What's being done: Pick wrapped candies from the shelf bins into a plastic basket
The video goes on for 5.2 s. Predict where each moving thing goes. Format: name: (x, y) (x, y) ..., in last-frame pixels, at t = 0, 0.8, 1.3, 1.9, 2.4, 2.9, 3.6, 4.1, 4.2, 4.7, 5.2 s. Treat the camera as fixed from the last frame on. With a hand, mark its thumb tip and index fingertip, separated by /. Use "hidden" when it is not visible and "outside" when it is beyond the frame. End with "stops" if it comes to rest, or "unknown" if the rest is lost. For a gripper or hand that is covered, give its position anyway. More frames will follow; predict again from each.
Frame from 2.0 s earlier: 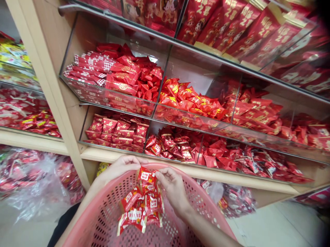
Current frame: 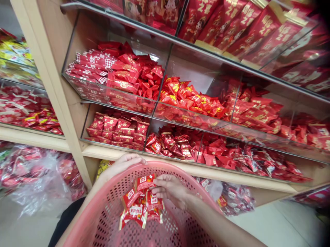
pink perforated plastic basket: (146, 215) (150, 211) (150, 210) (149, 203) (149, 209) stops
red candy packet with white label: hidden hidden hidden hidden (154, 189) (161, 193) (173, 200) (167, 201) (167, 204) stops
right hand: (152, 180)/(156, 182) (160, 141)/(158, 142) (155, 135)/(155, 137) (162, 138)/(160, 139) (164, 189)/(169, 187) (173, 190)/(176, 192) (179, 202)/(183, 203) (171, 209)/(176, 208) (169, 211)/(173, 210) (168, 172)/(172, 179) (151, 139)/(152, 141)

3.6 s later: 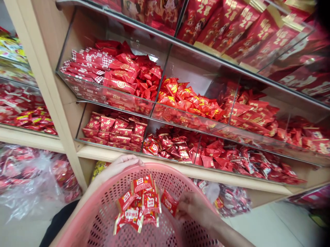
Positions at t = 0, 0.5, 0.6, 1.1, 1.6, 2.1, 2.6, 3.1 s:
red candy packet with white label: (170, 203) (164, 204) (164, 207) stops
red candy packet with white label: hidden hidden hidden hidden hidden hidden (161, 164) (172, 208)
right hand: (176, 205)/(180, 206) (168, 212)/(173, 211) (166, 214)/(169, 213) (165, 174)/(169, 182) (148, 140)/(150, 142) (152, 138)/(155, 139) (176, 162)/(172, 164) (174, 197)/(180, 203)

